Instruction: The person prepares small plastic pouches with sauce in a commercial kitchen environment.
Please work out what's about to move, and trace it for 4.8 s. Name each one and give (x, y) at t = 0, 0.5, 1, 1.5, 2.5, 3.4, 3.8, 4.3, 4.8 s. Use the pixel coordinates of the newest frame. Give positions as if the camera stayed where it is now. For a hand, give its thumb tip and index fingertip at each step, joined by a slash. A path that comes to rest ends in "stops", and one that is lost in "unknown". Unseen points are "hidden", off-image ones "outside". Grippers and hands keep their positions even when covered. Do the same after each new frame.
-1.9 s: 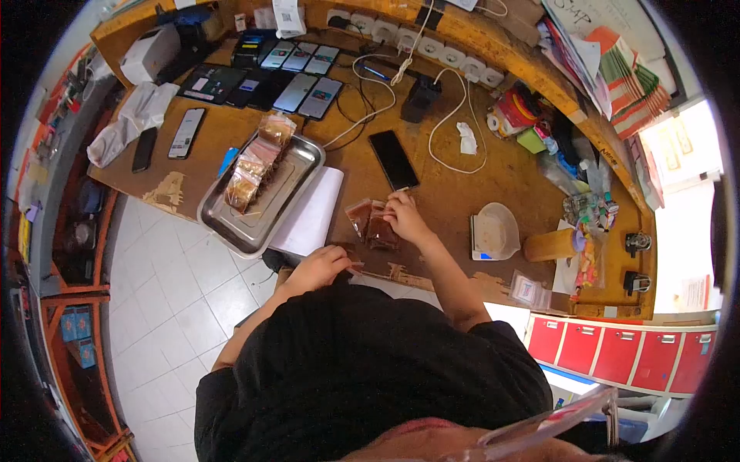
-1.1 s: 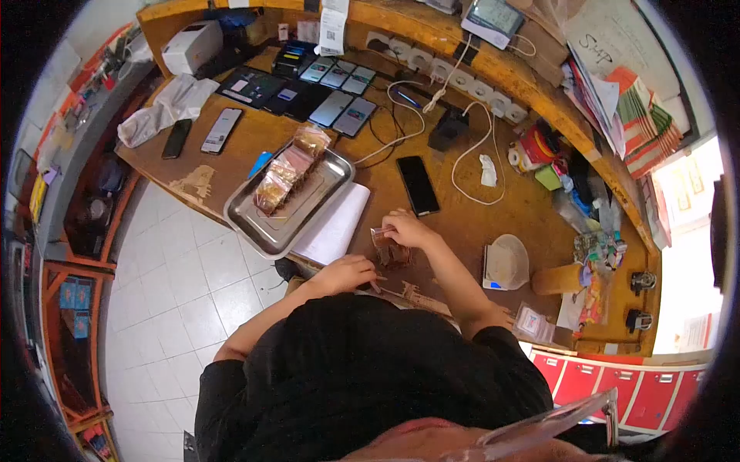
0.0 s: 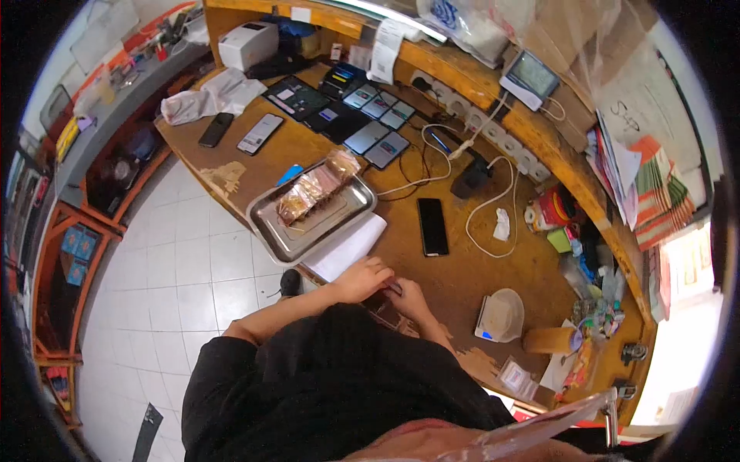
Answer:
bunch of small sauce pouches: (391, 288) (267, 215) (258, 207) (281, 206) (273, 212) stops
empty yellowish squeeze bottle: hidden hidden hidden hidden (104, 90) (104, 90) (104, 90) (104, 90) (124, 83)
purple bottle cap: hidden hidden hidden hidden hidden (96, 80) (96, 80) (96, 80) (117, 65)
left hand: (381, 285)/(385, 278) (256, 231)/(247, 223) (261, 224)/(247, 188) (288, 229)/(279, 182) (231, 233)/(238, 238) (140, 266)/(142, 273) (120, 201)/(118, 200) (104, 97)/(94, 100) (120, 83)/(129, 78)
right hand: (387, 292)/(390, 282) (278, 212)/(285, 210) (273, 206)/(276, 198) (293, 200)/(324, 185) (356, 219)/(365, 203) (136, 131)/(138, 131) (122, 99)/(127, 99) (124, 109)/(127, 109) (117, 92)/(127, 78)

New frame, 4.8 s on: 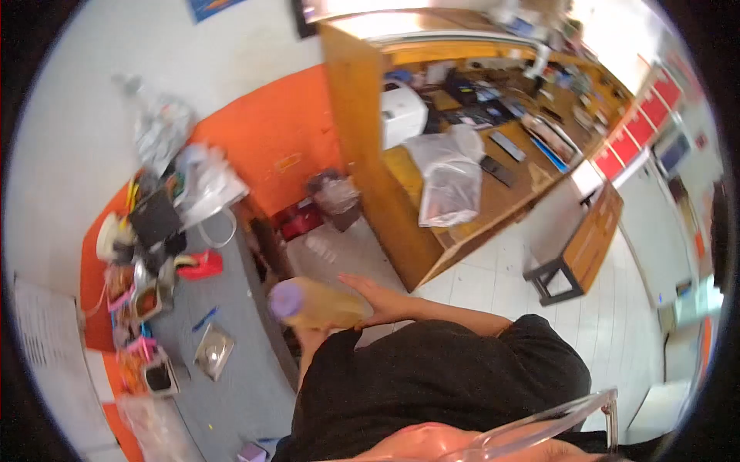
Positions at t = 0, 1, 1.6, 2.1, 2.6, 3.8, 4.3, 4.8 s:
empty yellowish squeeze bottle: (325, 305) (592, 271) (594, 211) (629, 231) (630, 245) (578, 127) hidden hidden
purple bottle cap: (284, 301) (615, 246) (609, 188) (645, 213) (644, 233) (582, 116) hidden hidden
clear plastic bag with packets: (449, 191) (446, 178) (427, 175) (521, 146) (591, 143) (556, 118) hidden hidden
translucent white plastic bag: (449, 148) (458, 148) (438, 155) (520, 127) (599, 150) (561, 109) hidden hidden
left hand: (321, 316)/(302, 298) (448, 174)/(436, 173) (421, 155)/(416, 155) (524, 114)/(517, 119) (603, 125)/(596, 128) (636, 145)/(633, 145) (667, 206)/(658, 205) (677, 274)/(672, 281)
right hand: (355, 320)/(344, 281) (578, 280)/(591, 271) (585, 224)/(593, 214) (618, 236)/(627, 232) (619, 245)/(629, 249) (576, 131)/(587, 125) (593, 173)/(591, 159) (533, 274)/(525, 277)

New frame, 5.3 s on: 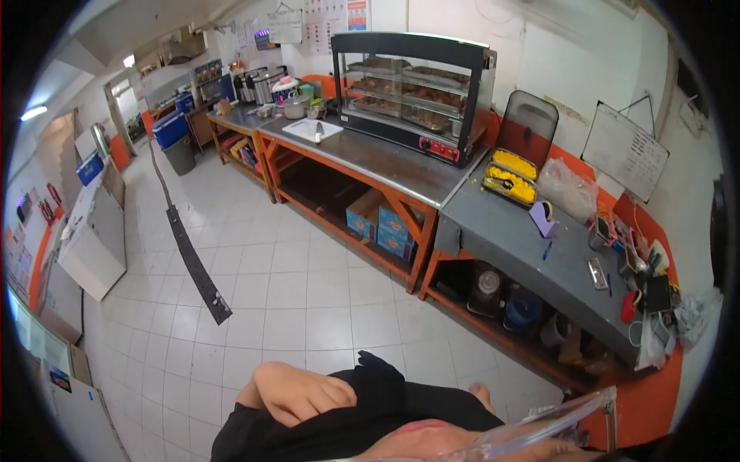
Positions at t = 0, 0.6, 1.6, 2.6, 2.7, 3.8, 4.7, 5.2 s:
pink-handled scissors: hidden hidden (272, 103) (275, 112) (275, 111) (185, 188) (173, 383) outside
left hand: (307, 429)/(303, 425) (290, 267)/(292, 276) unknown
right hand: (465, 393)/(468, 390) (356, 295)/(352, 292) (285, 163)/(286, 165) (279, 120)/(282, 119) (279, 120)/(281, 119) (191, 207)/(190, 205) (175, 332)/(174, 328) outside

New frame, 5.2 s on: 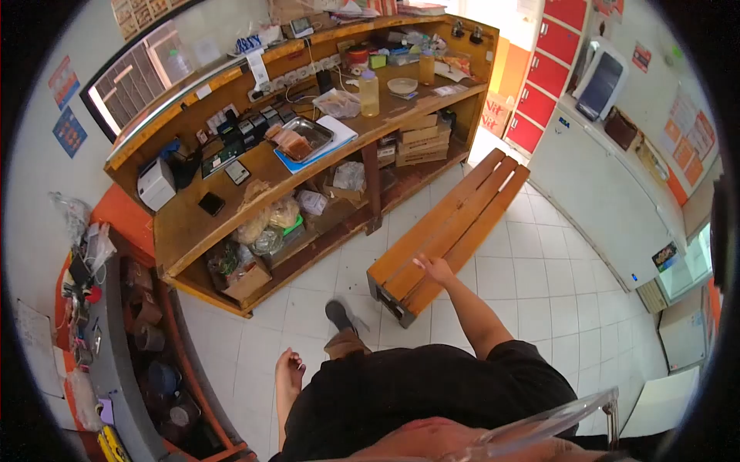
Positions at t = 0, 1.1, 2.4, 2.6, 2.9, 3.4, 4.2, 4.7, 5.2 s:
clear plastic bag with packets: (336, 104) (342, 85) (341, 98) stops
translucent white plastic bag: hidden (356, 77) (373, 98) (368, 103) (373, 110) stops
pink-handled scissors: (421, 260) (393, 101) (389, 94) (389, 94) (389, 94) (389, 94) (389, 94) hidden hidden
left hand: (292, 349)/(293, 356) (348, 95)/(350, 88) (361, 98)/(355, 95) (379, 118)/(366, 114) (385, 123)/(375, 115) (368, 118)/(358, 113) (367, 118)/(358, 113) (370, 119)/(359, 113) (363, 122)/(359, 119)
right hand: (420, 256)/(421, 265) (401, 106)/(401, 104) (389, 110)/(386, 100) (375, 112)/(366, 103) (382, 122)/(376, 115) (370, 119)/(363, 113) (368, 118)/(362, 109) (376, 116)/(368, 108) (397, 111)/(394, 108)

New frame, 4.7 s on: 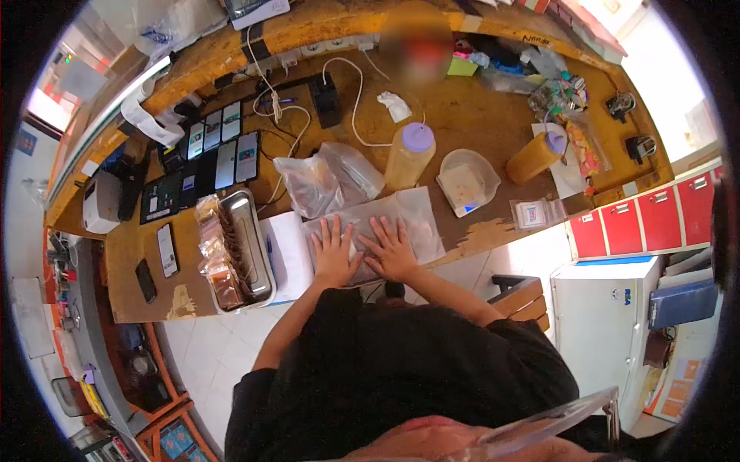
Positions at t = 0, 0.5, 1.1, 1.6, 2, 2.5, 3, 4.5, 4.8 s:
pink-handled scissors: hidden hidden (456, 239) (385, 264) (381, 261) (378, 255) (435, 234) (441, 232) (441, 232)
left hand: (362, 255)/(350, 228) (347, 253)/(346, 240) (343, 250)/(338, 244) (344, 244)/(340, 241) (342, 250)/(344, 242) (343, 261)/(346, 251) (347, 261)/(350, 251) (353, 290)/(347, 284) (357, 292)/(350, 280)
right hand: (372, 259)/(366, 235) (424, 239)/(423, 228) (453, 252)/(461, 244) (384, 274)/(379, 277) (381, 261)/(378, 276) (370, 263)/(372, 265) (437, 244)/(448, 239) (360, 270)/(348, 266) (348, 273)/(338, 265)

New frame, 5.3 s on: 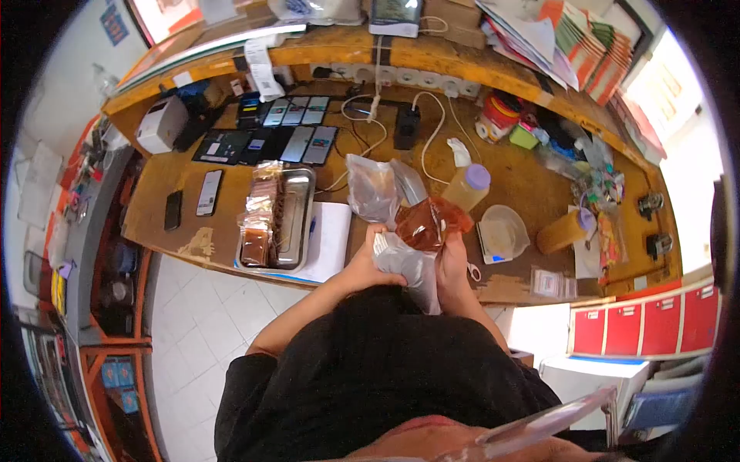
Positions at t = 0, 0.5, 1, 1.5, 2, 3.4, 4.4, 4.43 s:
empty yellowish squeeze bottle: (464, 191) (464, 191) (464, 191) (464, 191) (464, 191) (410, 264) (453, 197) (453, 197)
purple bottle cap: (476, 177) (476, 177) (476, 177) (476, 177) (476, 177) (494, 254) (488, 207) (488, 207)
translucent white plastic bag: (407, 266) (418, 278) (366, 163) (354, 136) stops
large bag of red sauce: (429, 223) (407, 216) (468, 226) (405, 277) stops
left hand: (405, 285)/(389, 231) (428, 282)/(430, 243) (379, 181)/(353, 148) (404, 272)/(417, 243) (396, 273)/(402, 246) (395, 278)/(433, 264) (404, 263)/(407, 236) (400, 264)/(402, 237)
right hand: (441, 225)/(431, 207) (408, 239)/(408, 218) (486, 200)/(496, 181) (411, 281)/(401, 260) (427, 240)/(433, 219) (485, 282)/(487, 254) (407, 278)/(409, 253) (408, 274)/(411, 249)

